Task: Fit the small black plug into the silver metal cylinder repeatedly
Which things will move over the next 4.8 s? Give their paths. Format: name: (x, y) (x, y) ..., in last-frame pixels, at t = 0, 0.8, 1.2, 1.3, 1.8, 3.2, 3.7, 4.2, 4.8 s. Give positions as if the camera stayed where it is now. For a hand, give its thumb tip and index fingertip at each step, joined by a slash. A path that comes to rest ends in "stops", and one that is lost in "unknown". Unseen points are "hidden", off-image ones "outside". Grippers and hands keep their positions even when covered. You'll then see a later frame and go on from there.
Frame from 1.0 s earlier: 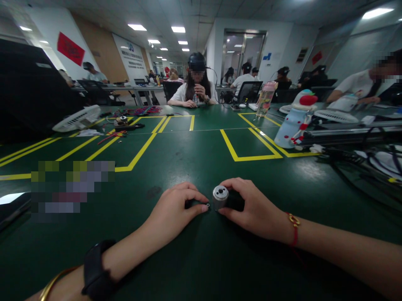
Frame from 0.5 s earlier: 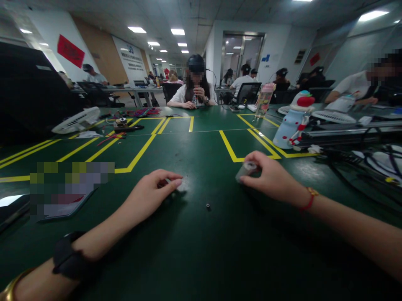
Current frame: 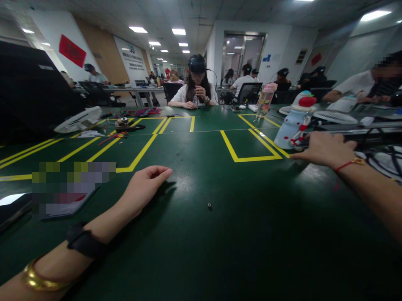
silver metal cylinder: (274, 166) (305, 159) (305, 159) (305, 159) (305, 159) (221, 197) (239, 182) (275, 170) (309, 158)
small black plug: (209, 205) hidden hidden hidden hidden (208, 183) (210, 206) (210, 206) hidden
left hand: (173, 172)/(173, 172) (173, 171)/(172, 173) (173, 171)/(171, 173) (174, 171)/(173, 173) (173, 172)/(172, 174) (206, 185)/(209, 183) (208, 203)/(209, 194) (179, 171)/(178, 173) (180, 173)/(179, 175)

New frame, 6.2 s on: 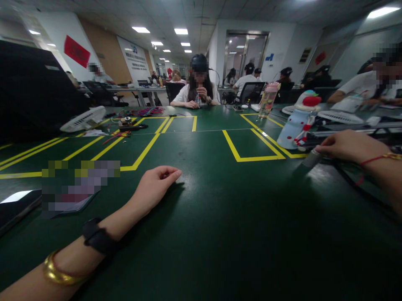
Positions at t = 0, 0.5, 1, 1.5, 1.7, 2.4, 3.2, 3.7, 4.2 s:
silver metal cylinder: (312, 159) (312, 159) (297, 157) (223, 202) (224, 200) (227, 200) (307, 150) (331, 160) (331, 160)
small black plug: hidden hidden hidden hidden (224, 196) (219, 206) (216, 208) (216, 208) hidden
left hand: (182, 172)/(181, 174) (182, 172)/(181, 173) (181, 172)/(180, 173) (186, 174)/(186, 175) (209, 189)/(214, 182) (217, 204)/(217, 202) (177, 168)/(177, 170) stops
right hand: (315, 150)/(322, 150) (317, 150)/(322, 151) (302, 152)/(307, 148) (230, 213)/(221, 200) (228, 216)/(224, 185) (229, 212)/(223, 190) (299, 153)/(309, 153) (245, 182)/(236, 166) (275, 148)/(271, 148)

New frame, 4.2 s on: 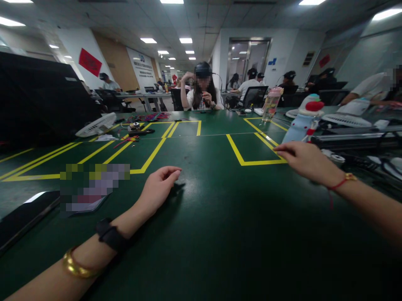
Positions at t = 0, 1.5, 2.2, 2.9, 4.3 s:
silver metal cylinder: (335, 161) (335, 161) (298, 161) (228, 203) (303, 157)
small black plug: hidden hidden hidden (225, 197) (218, 211)
left hand: (181, 173)/(182, 171) (181, 174)/(183, 171) (181, 174)/(183, 172) (217, 191)/(223, 189) (177, 169)/(180, 172)
right hand: (279, 153)/(274, 152) (334, 153)/(341, 154) (301, 160)/(307, 155) (232, 215)/(227, 194) (294, 157)/(304, 156)

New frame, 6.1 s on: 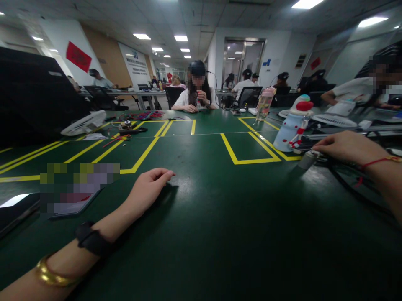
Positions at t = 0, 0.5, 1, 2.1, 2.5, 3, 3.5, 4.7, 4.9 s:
silver metal cylinder: (307, 161) (307, 161) (307, 161) (225, 197) (220, 204) (219, 205) (226, 201) (310, 162) (310, 162)
small black plug: hidden hidden hidden hidden (219, 198) (212, 185) (215, 208) hidden hidden
left hand: (173, 173)/(175, 175) (174, 173)/(175, 175) (174, 173)/(175, 175) (174, 172)/(175, 175) (208, 190)/(212, 186) (209, 188)/(212, 189) (211, 206)/(214, 204) (174, 173)/(173, 178) (174, 172)/(172, 178)
right hand: (312, 150)/(316, 150) (313, 153)/(318, 153) (309, 151)/(317, 151) (235, 199)/(231, 189) (222, 221)/(219, 189) (221, 219)/(216, 197) (228, 210)/(224, 190) (266, 159)/(257, 156) (309, 150)/(304, 146)

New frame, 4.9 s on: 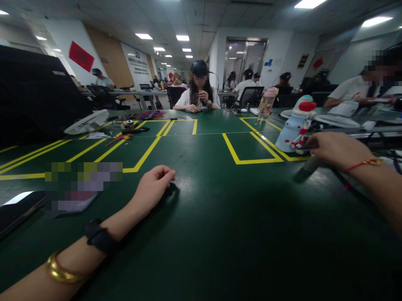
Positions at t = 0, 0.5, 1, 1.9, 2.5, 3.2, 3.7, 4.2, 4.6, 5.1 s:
silver metal cylinder: (311, 165) (311, 165) (311, 165) (236, 185) (219, 207) (228, 203) (253, 177) (289, 168) (310, 162) (310, 162)
left hand: (176, 171)/(175, 177) (176, 172)/(175, 177) (177, 172)/(175, 177) (177, 172)/(175, 177) (217, 197)/(224, 199) (217, 210)/(217, 210) (204, 194)/(204, 189) (187, 177)/(185, 179) (185, 178)/(182, 183) (186, 177)/(183, 184)
right hand: (311, 150)/(306, 146) (318, 153)/(315, 148) (316, 152)/(316, 146) (244, 187)/(232, 175) (223, 223)/(217, 188) (229, 216)/(221, 194) (251, 183)/(250, 172) (289, 159)/(301, 150) (223, 211)/(218, 213) (310, 149)/(320, 152)

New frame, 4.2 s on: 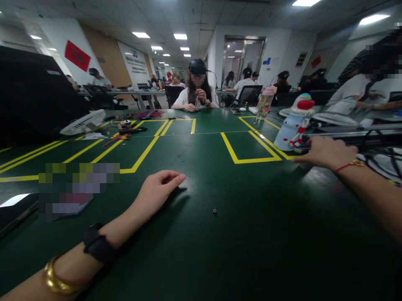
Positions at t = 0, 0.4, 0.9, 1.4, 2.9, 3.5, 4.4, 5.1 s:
silver metal cylinder: (287, 167) (309, 161) (309, 161) (309, 161) (219, 208) (220, 207) (240, 187) (307, 161)
small black plug: (215, 211) hidden hidden hidden hidden (220, 200) (214, 214) (214, 214)
left hand: (185, 177)/(184, 179) (183, 178)/(181, 183) (184, 178)/(181, 184) (184, 179)/(181, 185) (189, 181)/(187, 185) (215, 197)/(218, 199) (205, 197)/(208, 196) (183, 175)/(184, 180)
right hand: (288, 158)/(299, 149) (221, 212)/(217, 214) (308, 148)/(318, 151) (305, 150)/(318, 154) (228, 219)/(219, 203) (225, 222)/(219, 188) (243, 190)/(238, 175) (230, 206)/(215, 192)

